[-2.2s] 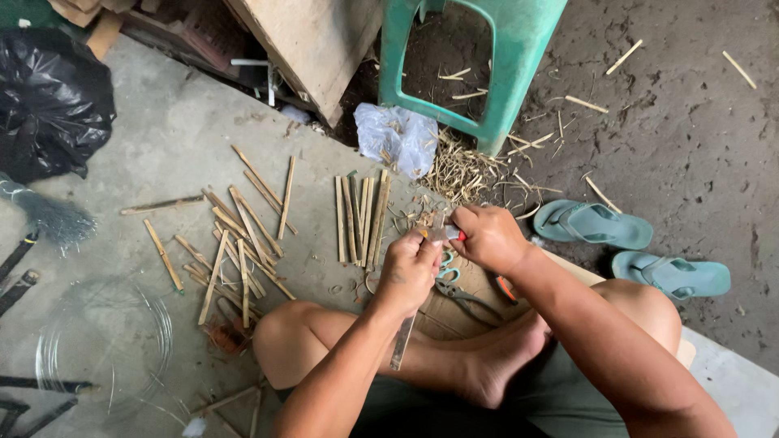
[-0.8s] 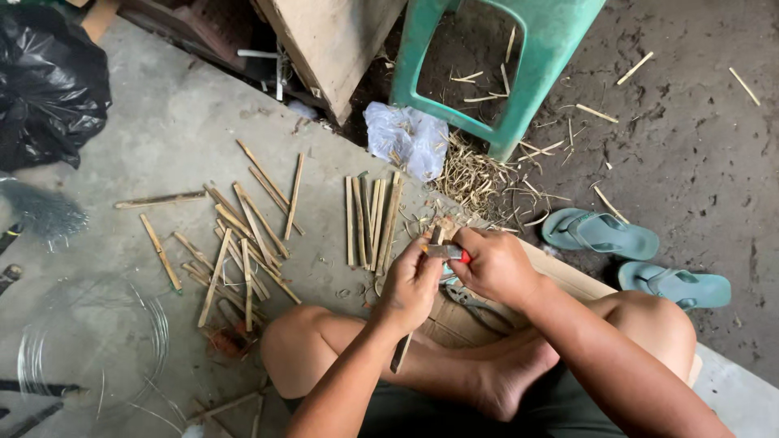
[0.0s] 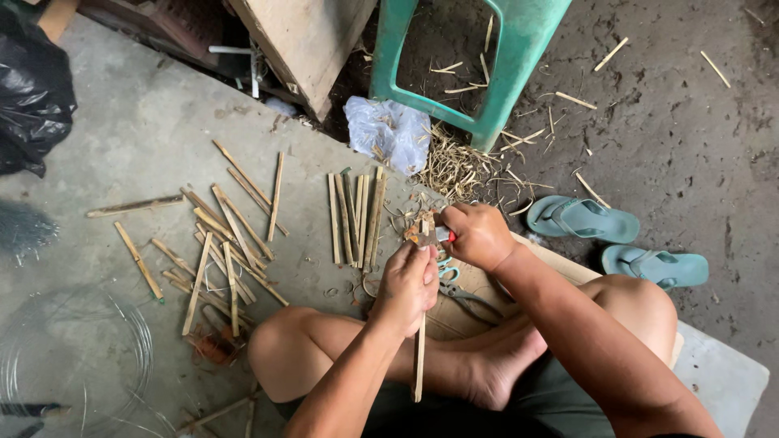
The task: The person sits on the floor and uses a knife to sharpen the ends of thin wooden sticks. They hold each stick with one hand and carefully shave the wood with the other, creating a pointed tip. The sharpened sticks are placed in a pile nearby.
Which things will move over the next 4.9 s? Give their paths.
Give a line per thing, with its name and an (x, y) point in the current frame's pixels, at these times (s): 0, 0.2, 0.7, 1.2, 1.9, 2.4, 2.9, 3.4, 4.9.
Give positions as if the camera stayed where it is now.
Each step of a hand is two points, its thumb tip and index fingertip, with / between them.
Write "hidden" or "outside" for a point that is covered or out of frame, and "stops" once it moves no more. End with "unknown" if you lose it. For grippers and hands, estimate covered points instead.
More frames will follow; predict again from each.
red-handled knife: (444, 235) (444, 234) (445, 238) (456, 236) (441, 243) (447, 243) (442, 251) (444, 242) (444, 240)
thin wooden stick: (422, 310) (424, 314) (417, 318) (399, 305) (397, 312) (404, 319) (397, 305) (396, 312) (412, 314)
right hand: (444, 233)/(444, 220) (446, 232)/(443, 223) (446, 239)/(445, 228) (443, 245)/(452, 249) (443, 244)/(443, 232) (446, 245)/(452, 242) (438, 252)/(451, 247) (443, 241)/(442, 230) (443, 236)/(442, 226)

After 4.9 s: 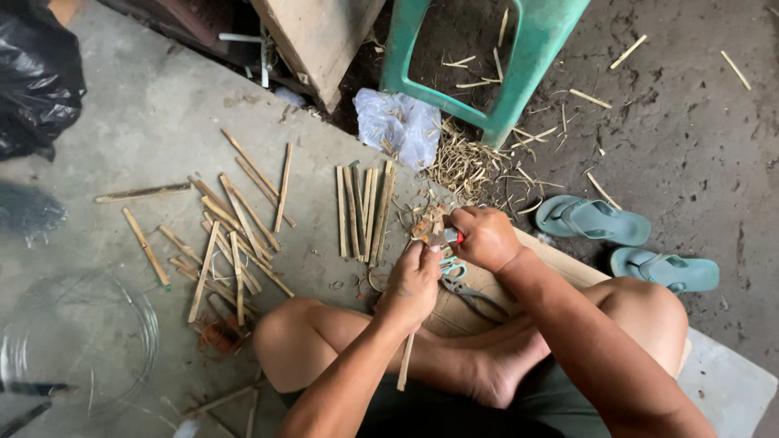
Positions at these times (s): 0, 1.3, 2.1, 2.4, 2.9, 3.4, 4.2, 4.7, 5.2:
thin wooden stick: (417, 310) (419, 309) (413, 289) (412, 286) (414, 282) (408, 280) (406, 283) (404, 283) (409, 288)
left hand: (434, 247)/(441, 260) (442, 251)/(443, 262) (434, 244)/(436, 243) (434, 246)/(432, 250) (431, 249)/(431, 249) (429, 241)/(425, 241) (423, 243)/(420, 240) (427, 246)/(420, 245) (430, 252)/(432, 257)
right hand: (451, 233)/(450, 223) (452, 231)/(454, 216) (444, 246)/(457, 240) (447, 244)/(456, 234) (447, 245)/(456, 242) (438, 246)/(447, 242) (439, 253)/(447, 254) (439, 250)/(449, 246) (447, 242)/(447, 233)

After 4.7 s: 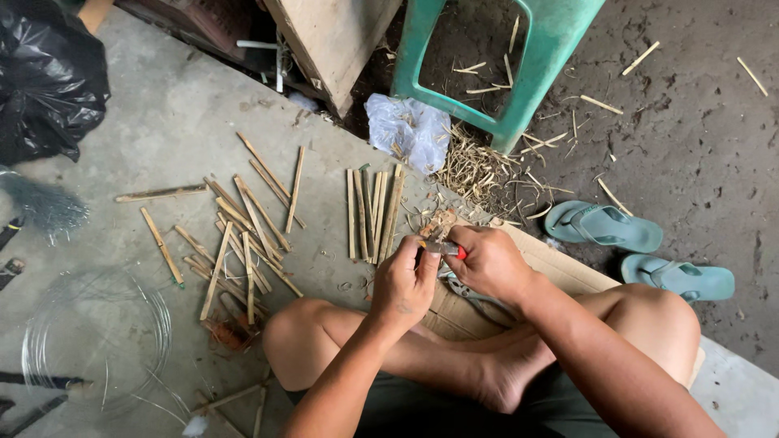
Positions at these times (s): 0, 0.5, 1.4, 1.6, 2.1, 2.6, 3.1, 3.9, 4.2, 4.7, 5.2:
left hand: (434, 248)/(428, 248) (438, 254)/(439, 260) (433, 252)/(429, 251) (433, 252)/(428, 260) (436, 250)/(430, 252) (432, 249)/(428, 254) (433, 251)/(428, 256) (436, 252)/(440, 263) (432, 250)/(432, 261) (432, 251)/(421, 254) (436, 254)/(431, 267)
right hand: (446, 253)/(456, 249) (454, 246)/(454, 236) (451, 250)/(463, 246) (454, 246)/(456, 233) (454, 259)/(461, 261) (444, 255)/(455, 252) (440, 255)/(450, 249) (453, 246)/(451, 233) (449, 253)/(451, 251) (444, 256)/(454, 250) (451, 248)/(452, 239)

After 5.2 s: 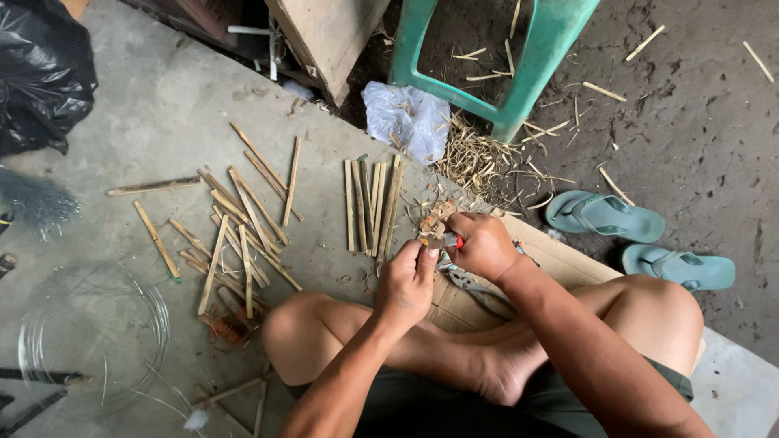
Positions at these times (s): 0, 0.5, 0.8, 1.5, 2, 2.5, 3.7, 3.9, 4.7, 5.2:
red-handled knife: (452, 241) (516, 220) (571, 204) (582, 201) (493, 252) (483, 250) (494, 262) (491, 266) (494, 258) (492, 252)
thin wooden stick: (411, 277) (378, 249) (377, 241) (430, 231) (444, 267) (443, 272) (445, 275) (445, 279) (438, 286) (438, 282)
left hand: (434, 245)/(430, 258) (425, 217)/(418, 231) (425, 215)/(414, 227) (451, 215)/(451, 221) (474, 250)/(469, 253) (473, 254)/(464, 259) (475, 260)/(466, 262) (475, 264)/(466, 266) (465, 276)/(460, 283) (458, 272)/(454, 288)
right hand: (450, 239)/(451, 230) (507, 231)/(513, 241) (555, 209)/(559, 225) (564, 201)/(575, 208) (489, 253)/(506, 250) (481, 252)/(486, 241) (487, 267)/(492, 250) (490, 268)/(495, 252) (494, 253)/(492, 243) (496, 249)/(492, 237)

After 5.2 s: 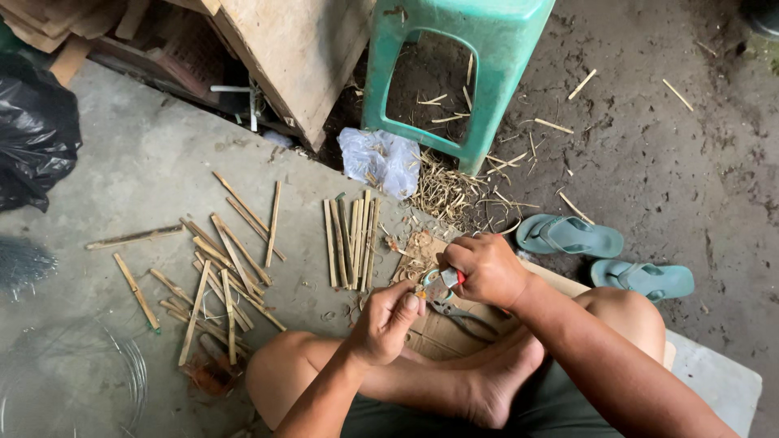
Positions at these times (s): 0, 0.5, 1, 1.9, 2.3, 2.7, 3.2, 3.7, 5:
red-handled knife: (452, 277) (450, 274) (468, 262) (443, 287) (477, 244) (443, 284) (443, 285) (515, 240) (452, 272)
thin wooden stick: (399, 310) (398, 313) (395, 306) (395, 312) (396, 303) (384, 302) (388, 304) (398, 319) (398, 293)
left hand: (415, 298)/(416, 315) (410, 300)/(416, 319) (420, 293)/(415, 300) (423, 295)/(419, 305) (426, 290)/(429, 279) (424, 283)/(417, 275) (422, 288)/(416, 285) (433, 317)/(428, 316) (417, 277)/(417, 266)
right hand: (456, 274)/(450, 263) (458, 279)/(451, 262) (466, 267)/(474, 262) (443, 282)/(443, 271) (475, 257)/(483, 253) (439, 288)/(453, 282) (444, 284)/(445, 272) (499, 234)/(507, 233) (448, 277)/(460, 271)

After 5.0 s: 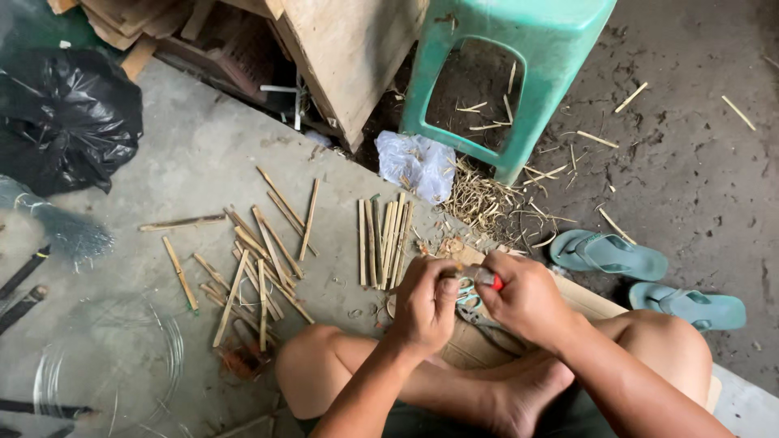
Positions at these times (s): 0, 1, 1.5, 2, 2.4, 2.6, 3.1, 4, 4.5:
red-handled knife: (486, 277) (525, 250) (516, 246) (529, 263) (556, 258) (572, 259) (569, 261) (561, 266) (553, 220)
thin wooden stick: (432, 292) (448, 313) (456, 356) (477, 336) (506, 332) (514, 333) (512, 331) (507, 341) (497, 292)
left hand: (454, 278)/(453, 267) (466, 304)/(459, 297) (485, 345)/(476, 338) (495, 314)/(500, 313) (488, 324)/(482, 328) (427, 274)/(408, 265) (417, 267)/(395, 245) (416, 267)/(395, 245) (478, 311)/(490, 309)
right hand: (481, 282)/(493, 278) (520, 258)/(530, 253) (509, 254)/(521, 259) (501, 277)/(501, 282) (526, 267)/(527, 276) (539, 268)/(540, 276) (538, 272)/(536, 280) (532, 277)/(531, 284) (520, 229)/(521, 236)

